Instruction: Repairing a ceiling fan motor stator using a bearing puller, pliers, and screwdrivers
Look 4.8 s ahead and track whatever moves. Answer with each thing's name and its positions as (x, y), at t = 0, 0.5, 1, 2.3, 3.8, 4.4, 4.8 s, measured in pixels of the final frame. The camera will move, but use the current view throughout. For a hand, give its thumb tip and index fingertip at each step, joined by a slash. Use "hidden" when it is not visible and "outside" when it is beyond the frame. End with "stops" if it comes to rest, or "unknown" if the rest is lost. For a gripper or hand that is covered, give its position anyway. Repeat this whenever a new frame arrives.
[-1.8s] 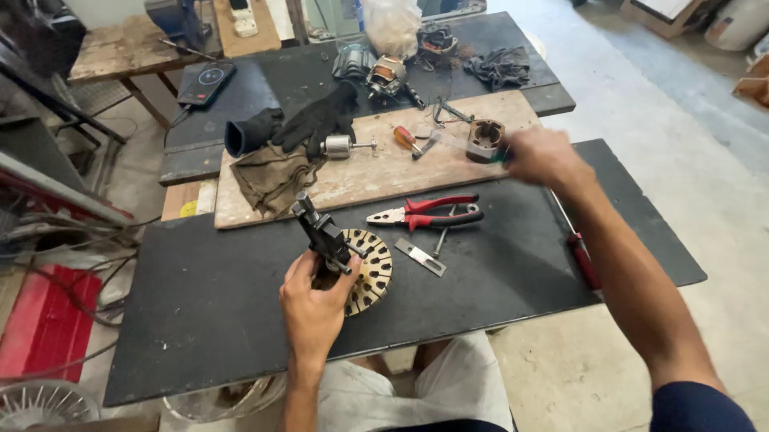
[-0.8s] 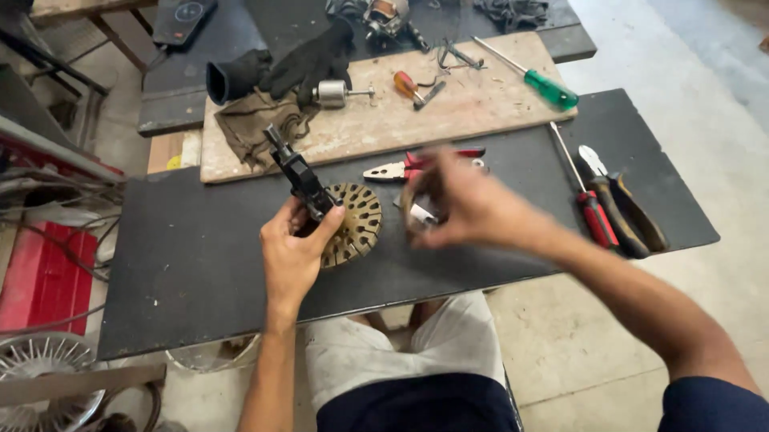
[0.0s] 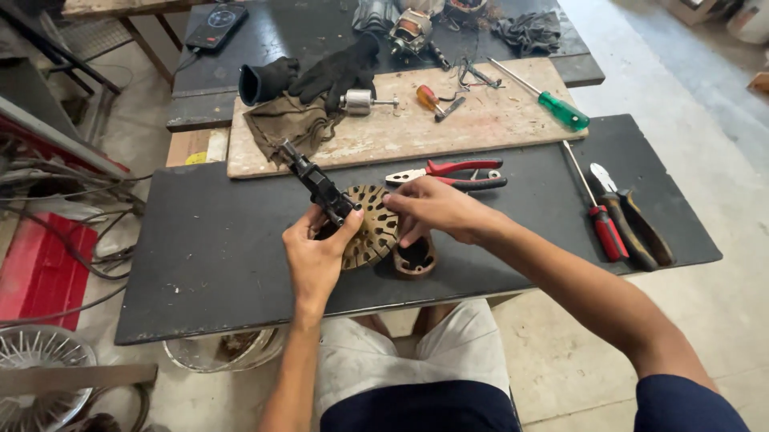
round slotted fan stator: (361, 226) (422, 237) (416, 241) (410, 247) (419, 242) stops
black bearing puller: (321, 188) (416, 179) (412, 209) (418, 206) (429, 207) (425, 208) (422, 210)
left hand: (364, 211)/(350, 210) (443, 220)/(421, 208) (444, 237)/(417, 222) (440, 263)/(394, 214) (422, 251)/(405, 219) (415, 244)/(404, 219) (414, 244)/(405, 222)
right hand: (380, 198)/(385, 214) (457, 208)/(443, 216) (451, 227)/(444, 226) (411, 211)/(404, 177) (442, 243)/(445, 185) (409, 205)/(434, 180) (446, 188)/(426, 182)

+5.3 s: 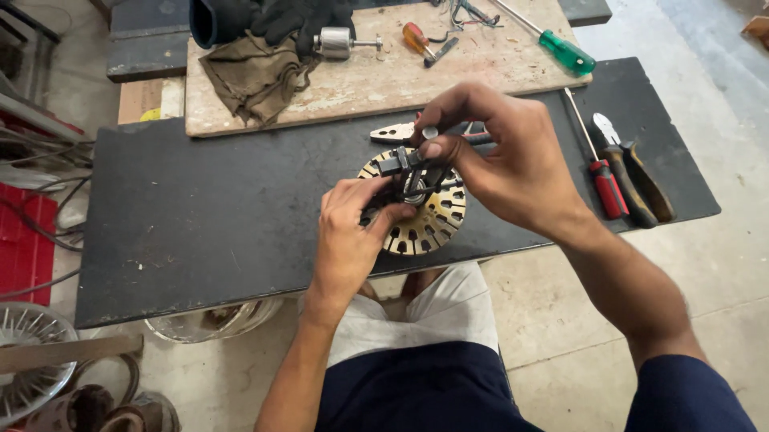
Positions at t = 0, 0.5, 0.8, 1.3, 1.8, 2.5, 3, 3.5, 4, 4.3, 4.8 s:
red and black pliers: (425, 133) (425, 133) (425, 133) (425, 133) (425, 133) (425, 133) (425, 133) (425, 133) (425, 133) (425, 133) (446, 120)
left hand: (410, 210)/(394, 182) (406, 205)/(397, 178) (405, 205)/(398, 177) (405, 205)/(396, 177) (408, 211)/(395, 175) (443, 202)/(397, 179) (437, 199)/(397, 177) (438, 198)/(399, 179) (433, 199)/(395, 176) stops
right hand: (431, 140)/(425, 124) (417, 150)/(426, 130) (426, 173)/(418, 114) (423, 149)/(418, 133) (432, 139)/(429, 127) (434, 132)/(422, 117) (423, 135)/(416, 124) (471, 138)/(464, 79) (619, 111)/(620, 101) (544, 91)/(540, 86) (477, 141)/(477, 124)

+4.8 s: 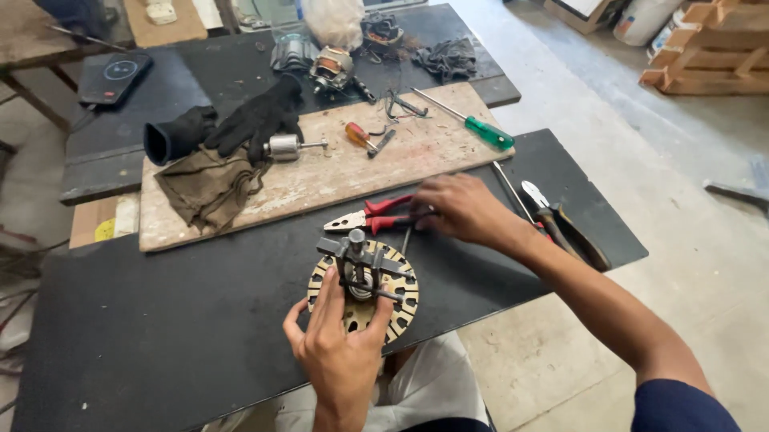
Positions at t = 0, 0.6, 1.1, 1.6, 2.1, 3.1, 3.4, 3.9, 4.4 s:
black bearing puller: (359, 263) (358, 260) (374, 248) stops
red and black pliers: (382, 216) (377, 197) stops
flat slotted metal plate: hidden hidden hidden (404, 217) (390, 250) (390, 253) (389, 250) (385, 253) hidden
right hand: (418, 224)/(415, 208) (408, 274)/(407, 258) (438, 254)/(437, 252) (414, 207)/(404, 206) (420, 221)/(382, 224) (416, 221)/(395, 224) (416, 218)/(387, 219) (415, 221)/(378, 225) (388, 230)/(343, 204)

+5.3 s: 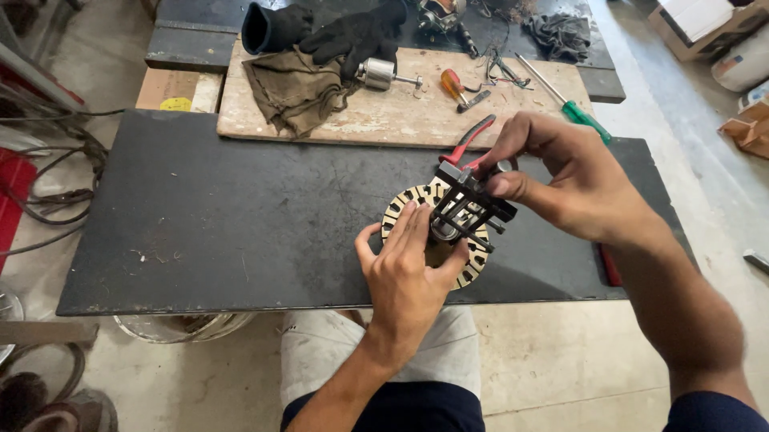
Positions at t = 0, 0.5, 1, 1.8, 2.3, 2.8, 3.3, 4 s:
right hand: (489, 183)/(497, 170) (511, 180)/(495, 182) (515, 182)/(489, 170) (494, 216)/(477, 202) (462, 205)/(440, 190) (514, 199)/(479, 178) (532, 162)/(497, 187) (517, 160)/(478, 187)

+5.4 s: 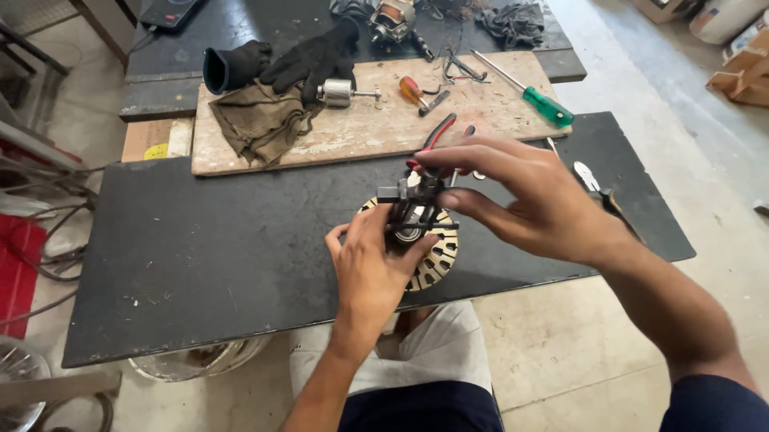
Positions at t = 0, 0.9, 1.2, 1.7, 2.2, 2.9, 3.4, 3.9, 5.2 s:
black bearing puller: (415, 204) (418, 205) (412, 200) (413, 198) (414, 200) (415, 196) (421, 180) (416, 182) (411, 186)
left hand: (437, 236)/(405, 215) (437, 228)/(407, 221) (439, 228)/(402, 213) (437, 228)/(403, 214) (432, 231)/(381, 217) (431, 228)/(384, 222) (428, 225)/(386, 219) (432, 221)/(385, 217) (428, 226)/(390, 211)
right hand: (444, 201)/(420, 159) (429, 191)/(411, 185) (403, 180)/(423, 172) (409, 181)/(414, 168) (406, 184)/(414, 170) (409, 180)/(415, 165) (423, 143)/(422, 144) (411, 150)/(410, 147) (403, 167)/(385, 146)

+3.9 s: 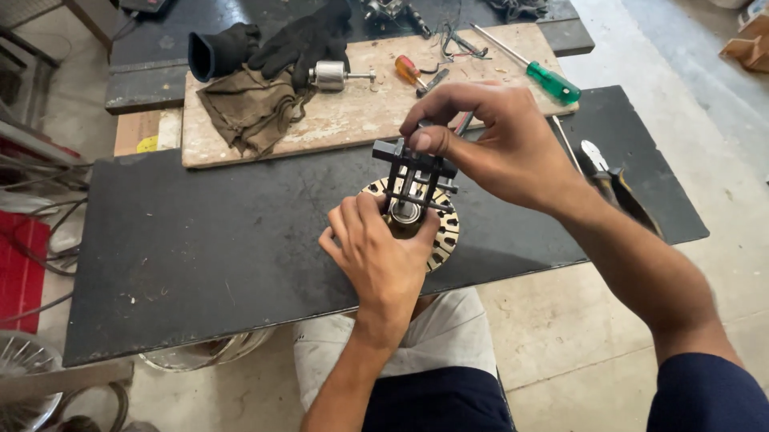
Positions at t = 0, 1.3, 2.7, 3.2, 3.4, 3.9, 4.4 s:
round slotted fan stator: (407, 227) (405, 219) (413, 221) (418, 207) (425, 207) (419, 221) (410, 231)
black bearing puller: (413, 172) (409, 175) (374, 174) (370, 172) (377, 182) (412, 184) (435, 167)
flat slotted metal plate: (412, 196) hidden (458, 177) (467, 163) (472, 158) (450, 170) hidden
left hand: (433, 210)/(383, 208) (429, 215)/(389, 200) (421, 230)/(416, 189) (419, 217)/(423, 178) (429, 220)/(428, 180) (434, 222)/(412, 190) (434, 227)/(401, 195)
right hand: (406, 137)/(405, 134) (398, 157)/(379, 133) (450, 246)/(456, 205) (455, 240)/(463, 208) (465, 236)/(470, 204) (445, 268)/(475, 142) (442, 178)/(438, 140)

